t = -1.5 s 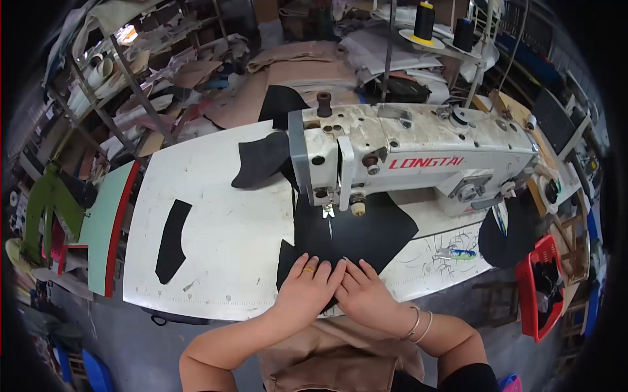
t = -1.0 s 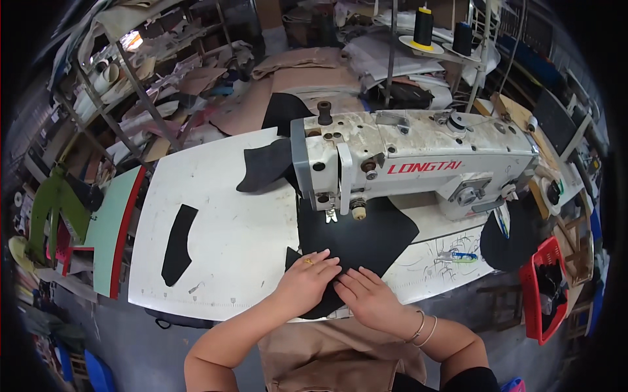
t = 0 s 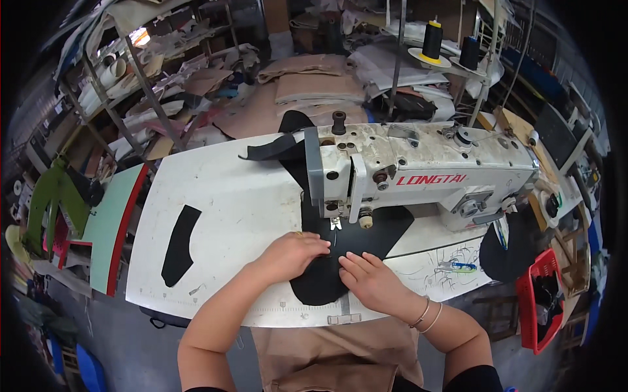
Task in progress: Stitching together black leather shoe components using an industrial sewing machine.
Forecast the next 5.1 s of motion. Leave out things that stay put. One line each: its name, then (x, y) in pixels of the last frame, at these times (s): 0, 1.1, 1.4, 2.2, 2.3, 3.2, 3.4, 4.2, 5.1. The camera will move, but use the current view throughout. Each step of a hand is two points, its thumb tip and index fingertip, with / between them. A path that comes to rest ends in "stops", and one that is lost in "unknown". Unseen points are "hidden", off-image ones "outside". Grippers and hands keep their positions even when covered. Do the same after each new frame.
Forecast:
left hand: (318, 253)/(326, 250) (319, 249)/(330, 244) (317, 247)/(334, 242) (319, 244)/(330, 240) (321, 242)/(331, 239) (321, 245)/(332, 241) (321, 246)/(332, 239) (319, 231)/(329, 227) (319, 232)/(329, 225)
right hand: (354, 283)/(348, 273) (357, 263)/(353, 255) (360, 259)/(356, 253) (364, 255)/(357, 244) (370, 251)/(363, 241) (371, 251)/(369, 247) (370, 249)/(369, 245) (362, 230)/(364, 225) (362, 226)/(372, 222)

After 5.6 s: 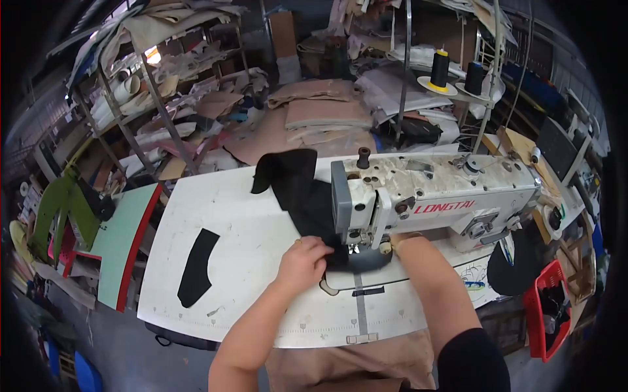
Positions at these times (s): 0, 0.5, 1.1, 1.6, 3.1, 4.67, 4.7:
black leather shoe upper: (322, 220) (323, 234) (325, 228) (332, 241) (332, 236) (333, 252) (334, 253)
blue and green thread snips: (473, 284) (473, 284) (473, 284) hidden (371, 292) (469, 277) (469, 277)
left hand: (320, 257)/(327, 248) (328, 256)/(330, 249) (319, 247)/(322, 243) (351, 295)/(362, 280) (375, 279)/(377, 274) (325, 315)/(328, 299) (332, 302)/(336, 285)
right hand: (390, 217)/(392, 200) (397, 257)/(395, 233) (375, 271)/(371, 265) (444, 278)/(445, 264) (373, 299)/(385, 301) (388, 285)/(383, 272) (371, 284)/(362, 274)

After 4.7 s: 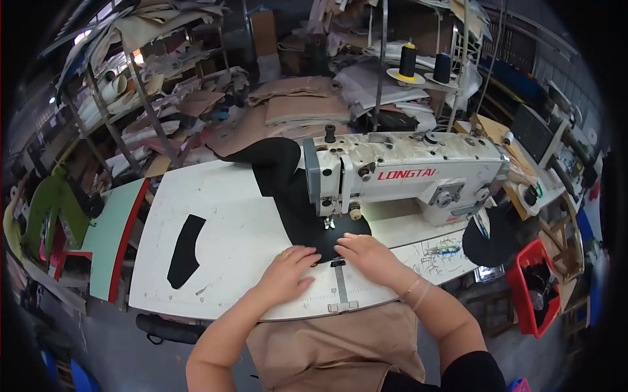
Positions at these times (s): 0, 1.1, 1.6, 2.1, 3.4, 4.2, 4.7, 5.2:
black leather shoe upper: (314, 229) (309, 214) (308, 216) (303, 213) (297, 200) (275, 204) stops
left hand: (315, 275)/(317, 259) (321, 259)/(323, 252) (322, 264)/(326, 260) (322, 259)/(327, 253) (315, 248)/(323, 242) (316, 239)/(324, 231) (312, 239)/(322, 231) (305, 235)/(315, 229)
right hand: (351, 258)/(341, 248) (350, 260)/(342, 255) (357, 258)/(347, 255) (354, 253)/(344, 249) (351, 238)/(342, 235) (457, 224)/(467, 213) (452, 226)/(464, 210) (485, 244)/(490, 240)

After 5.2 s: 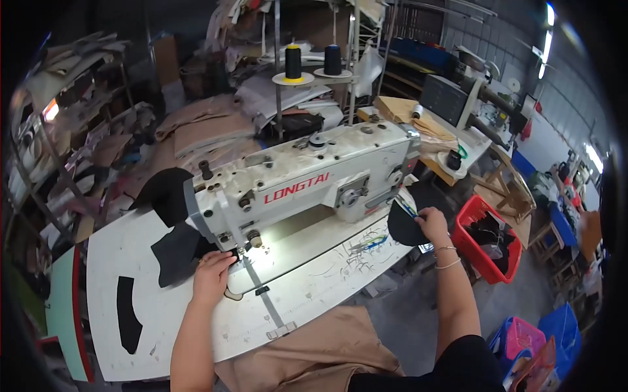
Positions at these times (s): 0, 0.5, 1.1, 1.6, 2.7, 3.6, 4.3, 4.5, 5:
black leather shoe upper: (410, 220) (421, 220) (452, 192) (305, 364) (273, 388) (289, 386) (305, 374) (309, 371) outside
left hand: (227, 267)/(234, 259) (231, 287)/(231, 277) (279, 331)/(285, 322) (340, 323)/(326, 297) (282, 385)/(267, 369) (280, 366)/(271, 363) (297, 383)/(286, 372) (279, 381)/(274, 372) (132, 287)/(125, 282)
right hand: (417, 220)/(422, 215) (410, 206)/(415, 205) (468, 182)/(469, 177) (371, 322)/(367, 299) (296, 386)/(279, 373) (279, 367)/(276, 355) (308, 343)/(301, 337) (331, 327)/(324, 321) (358, 306)/(348, 301)

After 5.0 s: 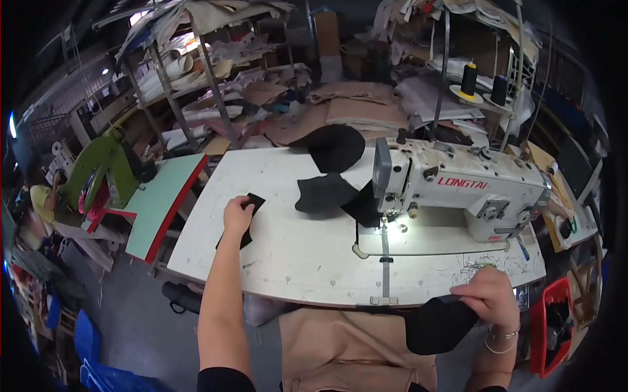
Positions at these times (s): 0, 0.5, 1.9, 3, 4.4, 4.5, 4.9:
black leather shoe upper: (434, 325) (455, 335) (381, 275) (381, 275) (388, 263) stops
small curved black leather strip: (245, 218) (274, 250) hidden hidden hidden hidden hidden
left hand: (255, 209)/(249, 202) (284, 243)/(287, 232) (372, 231)/(367, 227) (373, 228)/(370, 225) stops
right hand: (460, 301)/(457, 292) (528, 328)/(519, 339) (386, 237)/(403, 228) (387, 234)/(400, 221) (496, 244)/(500, 245) (501, 243)/(505, 246) (493, 251)/(495, 266)

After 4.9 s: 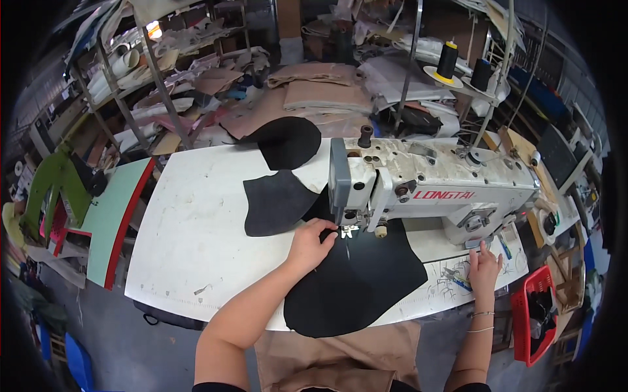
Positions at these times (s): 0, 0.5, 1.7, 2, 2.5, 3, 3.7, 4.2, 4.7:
black leather shoe upper: (353, 274) (353, 278) (362, 273) (363, 268) (363, 264) (357, 254) (354, 259) (354, 255) (351, 247)
left hand: (335, 234)/(333, 228) (336, 251)/(335, 237) (329, 298)/(330, 287) (343, 305)/(345, 295) (343, 293)/(344, 285) (338, 271)/(342, 263) (321, 275)/(333, 262) (320, 280)/(339, 273) (317, 266)/(336, 262)
right hand: (473, 253)/(475, 267) (396, 319)/(401, 297) (368, 317)/(355, 302) (367, 323)/(356, 307) (365, 311)/(352, 296) (362, 290)/(353, 278) (367, 297)/(359, 286) (363, 299)/(351, 284) (359, 282)/(349, 270)

